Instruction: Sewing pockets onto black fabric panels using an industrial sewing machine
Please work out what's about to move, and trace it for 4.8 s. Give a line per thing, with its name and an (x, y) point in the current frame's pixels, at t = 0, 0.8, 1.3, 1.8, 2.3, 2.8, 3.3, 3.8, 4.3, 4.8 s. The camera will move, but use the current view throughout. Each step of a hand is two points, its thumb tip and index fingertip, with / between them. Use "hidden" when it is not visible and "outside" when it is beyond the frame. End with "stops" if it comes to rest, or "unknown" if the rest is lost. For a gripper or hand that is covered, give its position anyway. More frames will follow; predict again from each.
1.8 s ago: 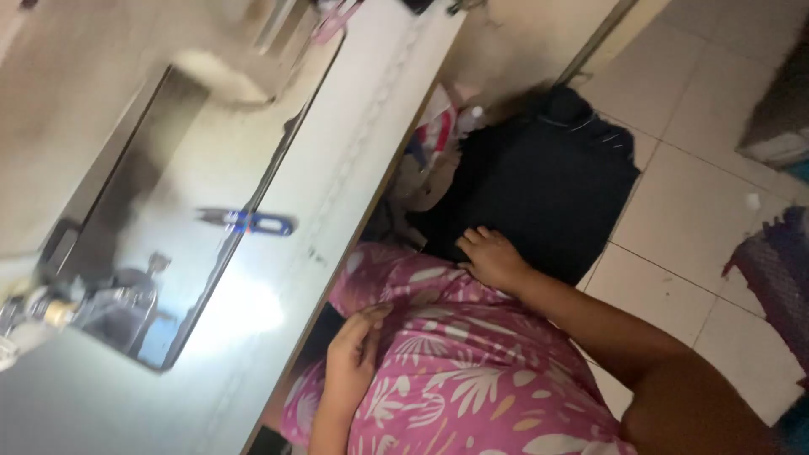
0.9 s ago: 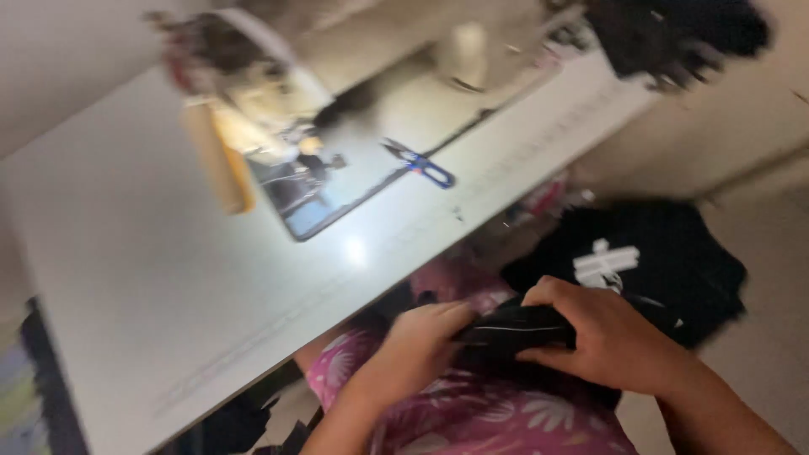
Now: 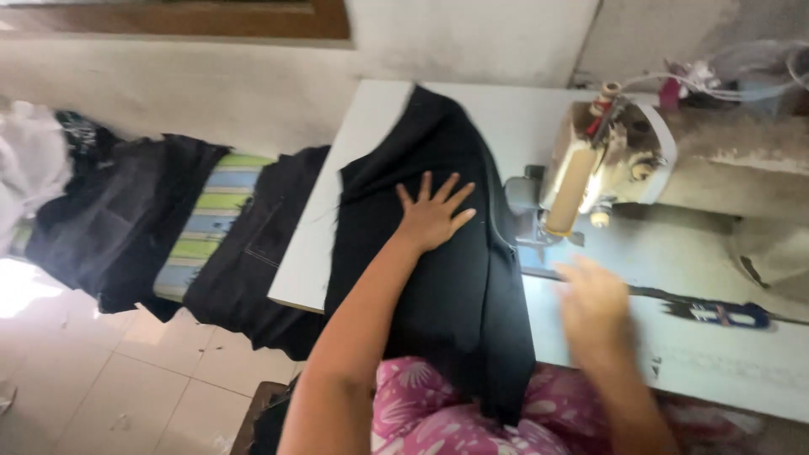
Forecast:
black fabric panel with white print: (432, 253) (393, 230) (355, 231) (420, 256) (391, 325) (439, 247) (460, 259) (453, 261) (441, 254) (437, 251)
blue thread snips: (714, 312) (714, 312) (718, 315) (734, 311) stops
left hand: (474, 213)/(470, 187) (282, 222)/(272, 223) (230, 158)/(225, 164) (445, 229)/(445, 218) (369, 233)/(359, 207) (576, 168)/(580, 147) (511, 167)/(507, 145) (483, 179)/(481, 157) (469, 177)/(459, 154) (462, 171)/(453, 149)
right hand: (561, 285)/(555, 268) (524, 289)/(509, 284) (704, 312)/(710, 306) (491, 321)/(497, 285) (463, 297)/(440, 280) (635, 335)/(631, 294) (551, 353)/(548, 328) (578, 349)/(580, 339) (567, 240)/(568, 241) (584, 217)/(605, 200)

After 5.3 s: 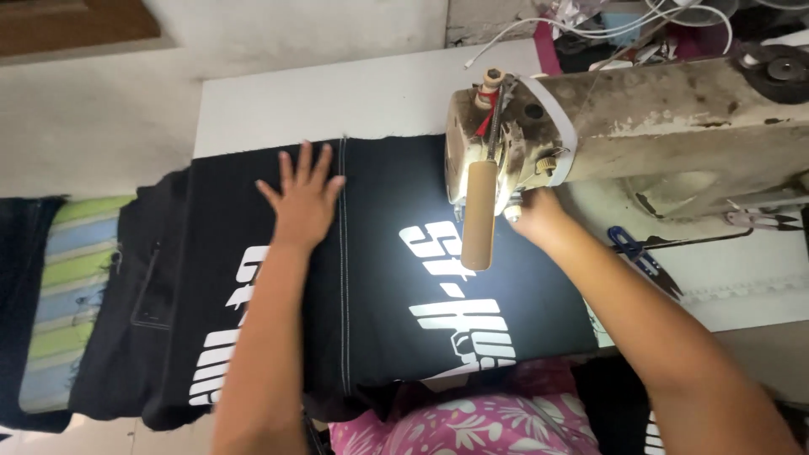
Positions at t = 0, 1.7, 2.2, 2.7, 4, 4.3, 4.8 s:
black pocket piece with white stitching: hidden outside outside outside (434, 322) (440, 324) (444, 323)
left hand: (338, 178)/(328, 149) outside outside outside (371, 266)/(361, 248) (380, 311)/(370, 274) (380, 314)/(381, 290)

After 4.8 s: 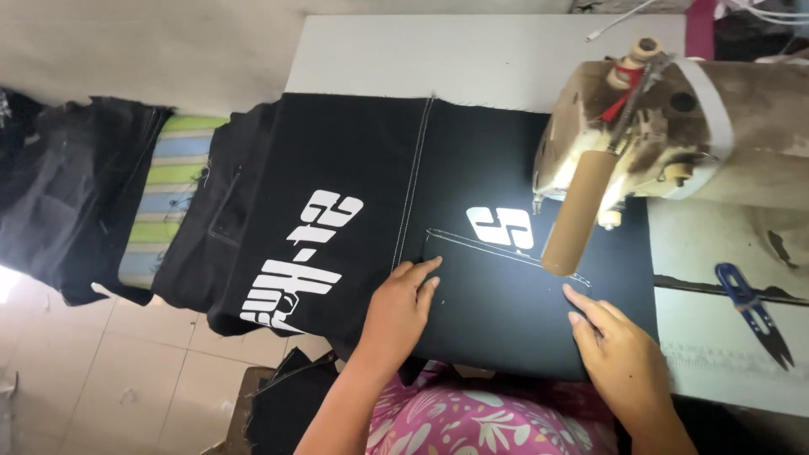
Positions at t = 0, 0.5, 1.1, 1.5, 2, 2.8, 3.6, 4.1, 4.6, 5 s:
black fabric panel with white print: (404, 227) (404, 227) (404, 227) (404, 227) (404, 227) (404, 227) (404, 227) (404, 227) (369, 223) (370, 221)
black pocket piece with white stitching: (496, 307) (490, 300) (496, 301) (493, 300) (490, 297) (496, 291) (466, 284) (462, 284) (451, 295) (453, 295)
left hand: (432, 281)/(439, 257) (425, 262)/(432, 239) (428, 262)/(432, 237) (431, 262)/(434, 237) (431, 262)/(434, 235) (445, 237)/(447, 200) (446, 236)/(457, 202) (430, 246)/(429, 204) (495, 240)/(494, 230) (512, 223)/(515, 229)
right hand: (580, 318)/(567, 290) (578, 297)/(579, 312) (585, 299)/(563, 275) (594, 305)/(564, 282) (592, 304)/(592, 323) (563, 311)/(560, 283) (521, 281)/(530, 239) (517, 285)/(526, 243) (510, 312)/(533, 316) (507, 311)/(536, 323)

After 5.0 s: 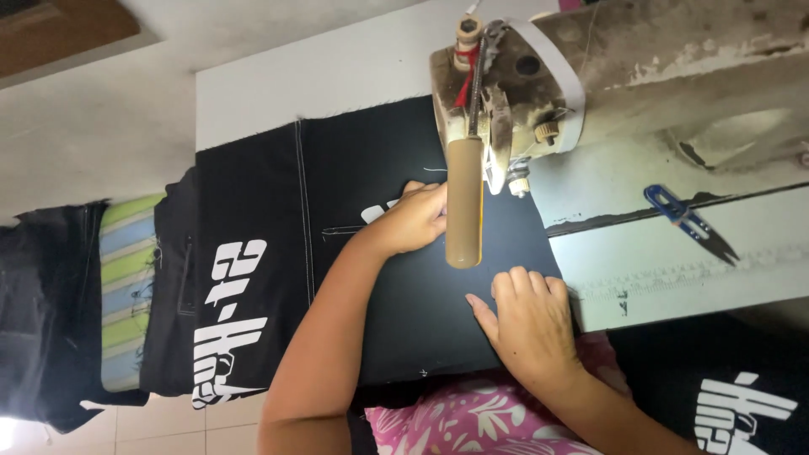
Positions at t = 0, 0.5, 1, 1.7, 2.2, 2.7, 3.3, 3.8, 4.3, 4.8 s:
left hand: (448, 213)/(452, 218) (458, 221)/(456, 229) (458, 231)/(453, 208) (346, 285)/(335, 291) (337, 290)/(336, 265) (337, 288)/(334, 264) (336, 287)/(330, 264) (337, 290)/(330, 266) (391, 275)/(374, 239) (356, 248)/(357, 231)
right hand: (469, 299)/(499, 301) (471, 299)/(493, 309) (459, 284)/(469, 247) (471, 276)/(455, 237) stops

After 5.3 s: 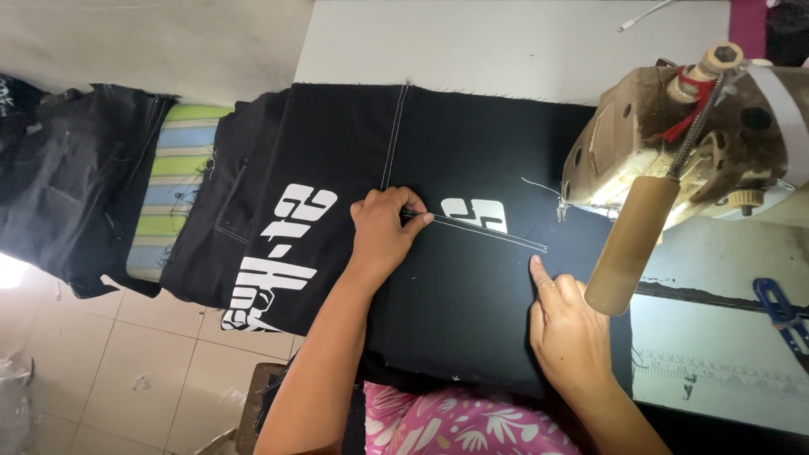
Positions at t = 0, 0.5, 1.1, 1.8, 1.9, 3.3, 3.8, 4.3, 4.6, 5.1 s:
black fabric panel with white print: (383, 225) (383, 225) (391, 228) (400, 223) (400, 223) (401, 219) (403, 222) stops
black pocket piece with white stitching: (464, 301) (467, 301) (467, 302) (477, 291) (477, 290) (484, 277) (483, 274) (482, 278) (487, 273) (487, 273)
left hand: (430, 218)/(423, 216) (459, 239)/(482, 221) (537, 306)/(546, 265) (550, 289)/(562, 246) (549, 285)/(563, 243) (551, 274)/(565, 231) (552, 269)/(564, 227) (548, 259)/(559, 226) (571, 223)/(555, 222) (561, 447)/(579, 387)
right hand: (546, 299)/(535, 259) (543, 298)/(535, 262) (554, 292)/(550, 259) (601, 265)/(600, 228) (601, 262)/(599, 233) (691, 271)/(691, 263) outside unknown

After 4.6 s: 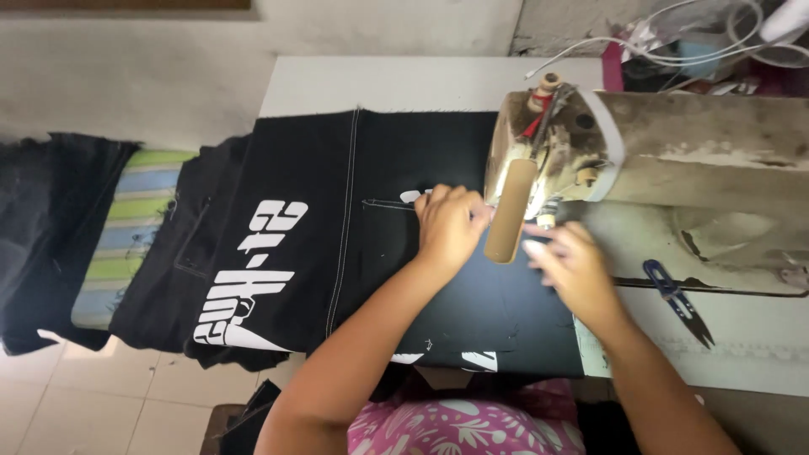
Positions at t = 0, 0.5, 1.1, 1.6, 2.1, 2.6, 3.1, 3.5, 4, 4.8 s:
black fabric panel with white print: (354, 243) (354, 243) (354, 243) (354, 243) (354, 243) (354, 243) (354, 243) (353, 231) (354, 224) (355, 225)
blue thread snips: (676, 301) (676, 301) (637, 283) (571, 300) (519, 325) (487, 334) (608, 262) (676, 257) stops
left hand: (493, 222)/(481, 222) (495, 406)/(505, 350) (430, 293)/(436, 290) (420, 308)/(434, 300) (442, 311)/(449, 318) (448, 322)/(457, 323) (443, 288)/(445, 293) (483, 226)/(476, 227) (483, 219)/(477, 224) (479, 209)/(475, 220)
right hand: (531, 245)/(527, 231) (538, 323)/(528, 314) (630, 294)/(637, 279) (588, 290)/(601, 276) (517, 336)/(519, 320) (482, 342)/(500, 346) (581, 271)/(606, 248) (517, 200)/(525, 209) (528, 203)/(531, 212) (511, 209)/(515, 217)

